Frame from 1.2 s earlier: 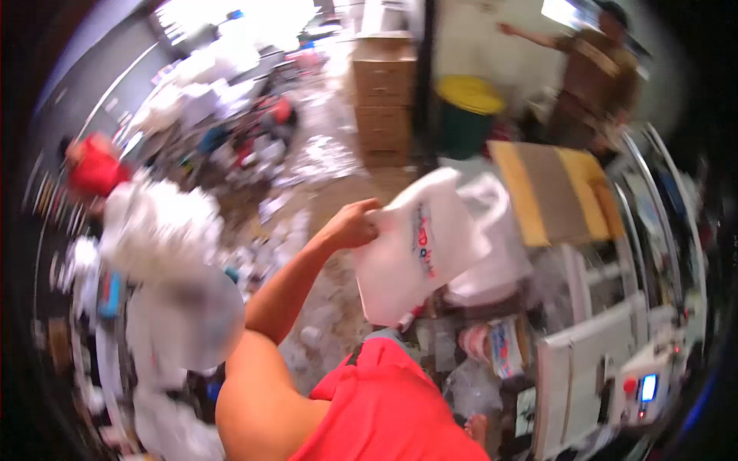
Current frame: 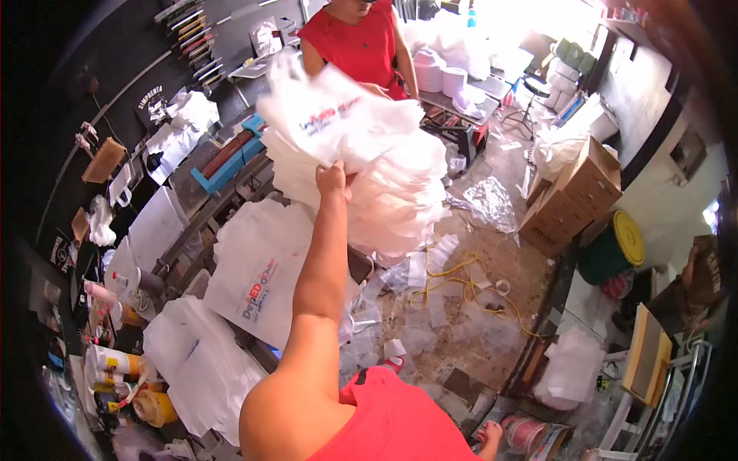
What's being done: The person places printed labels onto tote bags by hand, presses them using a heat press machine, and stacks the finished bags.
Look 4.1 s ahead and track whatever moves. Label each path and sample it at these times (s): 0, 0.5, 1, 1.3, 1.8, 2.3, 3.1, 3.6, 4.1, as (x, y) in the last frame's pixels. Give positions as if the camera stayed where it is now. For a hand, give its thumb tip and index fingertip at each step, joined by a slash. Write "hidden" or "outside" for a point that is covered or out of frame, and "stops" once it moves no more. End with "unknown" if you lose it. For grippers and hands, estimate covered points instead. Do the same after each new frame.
white printed tote bag: (326, 116) (334, 129) (427, 138) (427, 138) (427, 138) (427, 138) (427, 138) (427, 138) hidden
left hand: (339, 155)/(335, 152) (339, 152)/(319, 157) (398, 165)/(395, 158) (461, 303)/(462, 296) (451, 353)/(449, 353) (472, 377)/(469, 376) (540, 342)/(537, 340) (516, 354)/(510, 353) (532, 356)/(530, 360)
right hand: (488, 419)/(486, 420) (460, 447)/(459, 450) (464, 451)/(460, 455) outside outside outside outside (566, 449)/(563, 448) unknown

